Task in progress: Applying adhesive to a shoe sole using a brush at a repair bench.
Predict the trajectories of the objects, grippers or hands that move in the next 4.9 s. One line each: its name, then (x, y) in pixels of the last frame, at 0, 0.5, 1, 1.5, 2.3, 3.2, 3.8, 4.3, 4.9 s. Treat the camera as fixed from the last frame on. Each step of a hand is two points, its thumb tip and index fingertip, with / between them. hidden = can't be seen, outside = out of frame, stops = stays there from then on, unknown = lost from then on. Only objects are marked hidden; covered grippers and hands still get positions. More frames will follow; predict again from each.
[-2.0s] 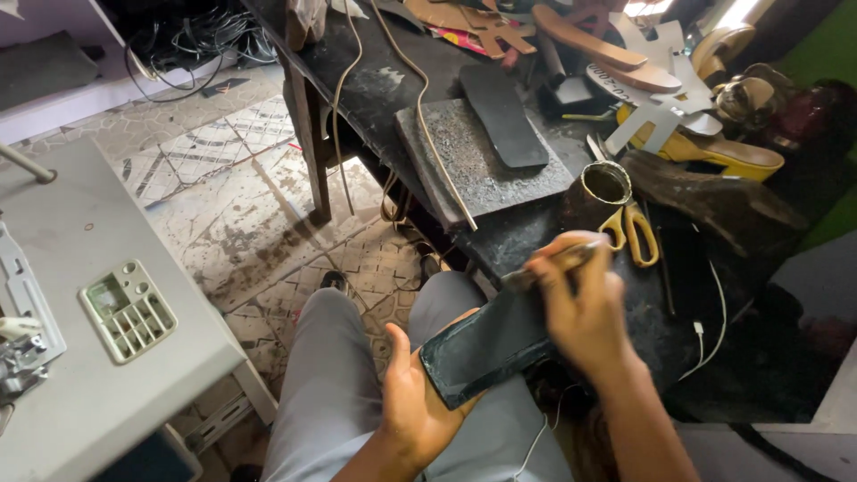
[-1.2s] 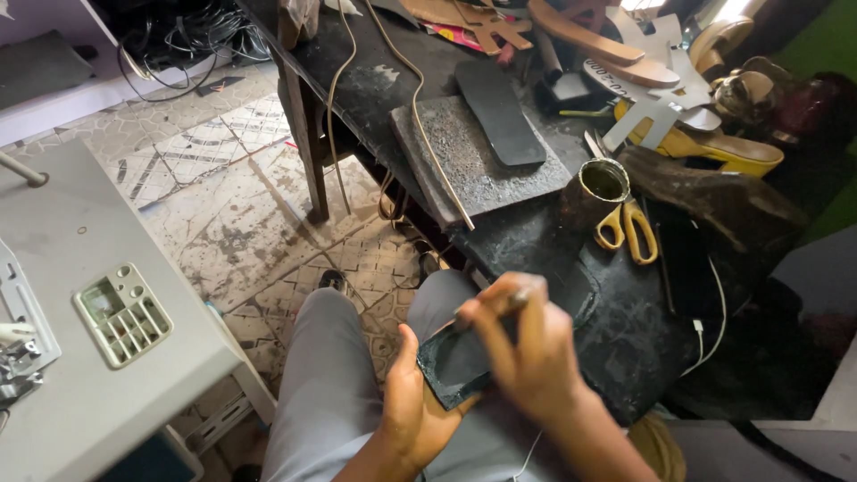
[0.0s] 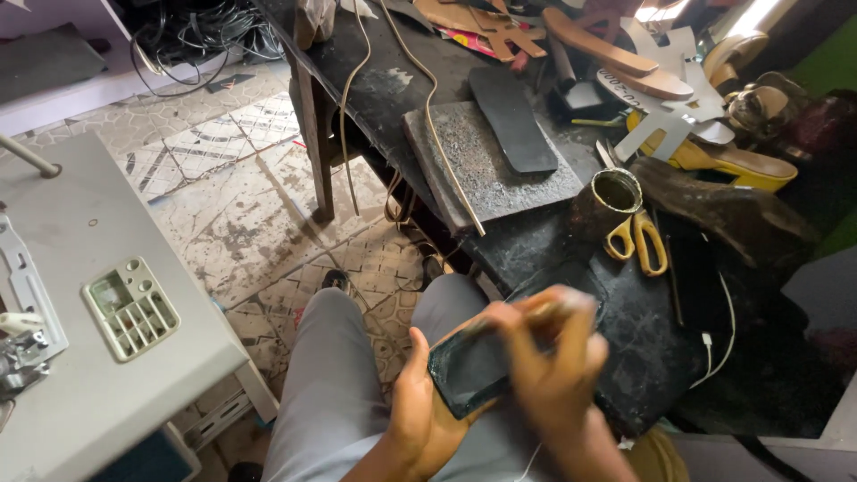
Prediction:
black shoe sole: (495, 351) (511, 337) (505, 339) (510, 338) (513, 337) stops
wooden-handled glue brush: (522, 316) (572, 274) (545, 278) (591, 244) (660, 245) (595, 244) (594, 244) (618, 238) (677, 265)
right hand: (495, 310)/(531, 304) (548, 265)/(581, 267) (529, 263)/(564, 258) (570, 233)/(605, 229) (636, 231)/(671, 232) (578, 234)/(612, 229) (576, 229)/(612, 223) (601, 217)/(645, 220) (658, 245)/(697, 255)

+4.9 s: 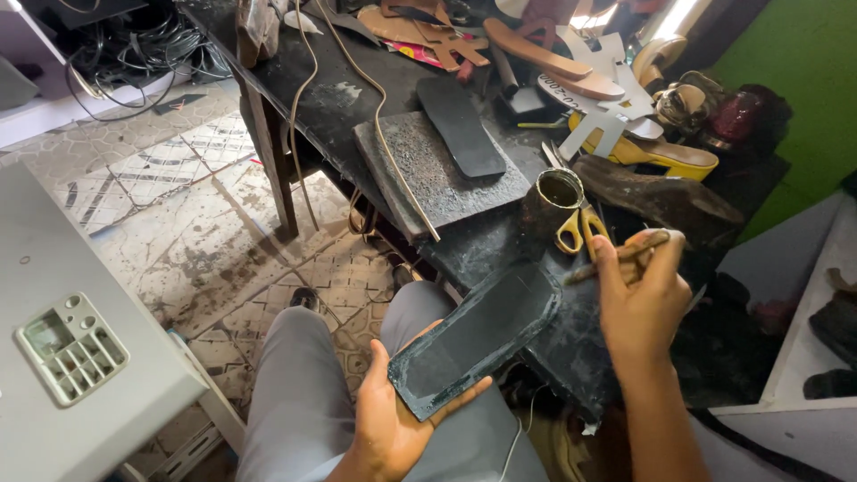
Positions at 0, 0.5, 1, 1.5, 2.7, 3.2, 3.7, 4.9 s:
black shoe sole: (477, 337) (480, 337) (480, 333) (474, 331) hidden (368, 29) outside outside
wooden-handled glue brush: (616, 257) (556, 335) (574, 322) (583, 321) (645, 310) (643, 321) hidden (628, 314)
right hand: (598, 240)/(633, 246) (561, 308)/(582, 309) (566, 313)/(577, 304) (573, 309)/(588, 302) (674, 292)/(652, 295) (667, 308)/(651, 309) (643, 311)/(627, 313) (661, 305)/(640, 291)

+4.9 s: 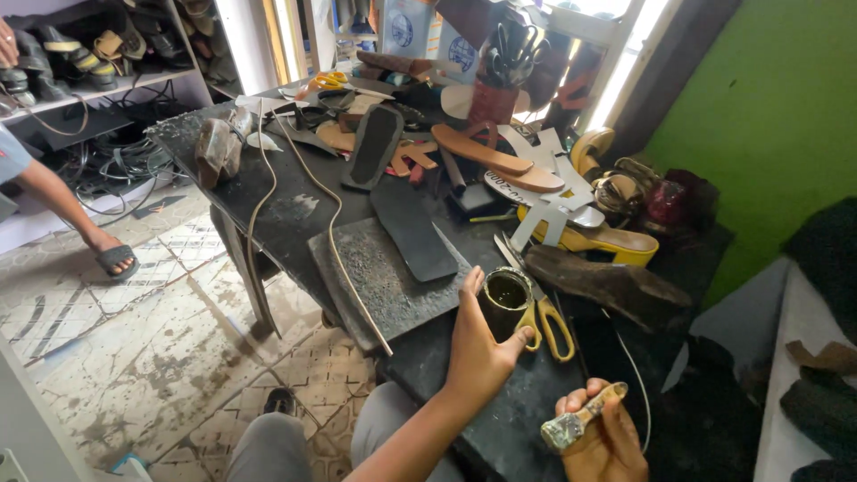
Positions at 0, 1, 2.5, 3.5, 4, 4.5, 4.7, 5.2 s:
black shoe sole: (412, 232) (412, 232) (412, 232) (407, 228) (408, 212) (377, 324) (422, 410) (434, 454)
wooden-handled glue brush: (585, 414) (532, 310) (667, 198) (568, 296) (553, 296) (555, 297) (552, 301) (590, 292)
open glue can: (503, 301) (503, 319) (506, 312) (487, 297) stops
left hand: (526, 329)/(477, 270) (509, 338)/(488, 297) (515, 339)/(485, 296) (362, 183)/(342, 175) (381, 171)/(376, 162) (325, 282)/(301, 255) (384, 369)/(376, 347) (370, 388)/(461, 400)
right hand: (615, 401)/(593, 387) (519, 311)/(529, 302) (719, 202)/(707, 200) (600, 298)/(594, 293) (584, 294)/(578, 288) (579, 300)/(577, 294) (573, 301)/(575, 297) (604, 292)/(599, 296)

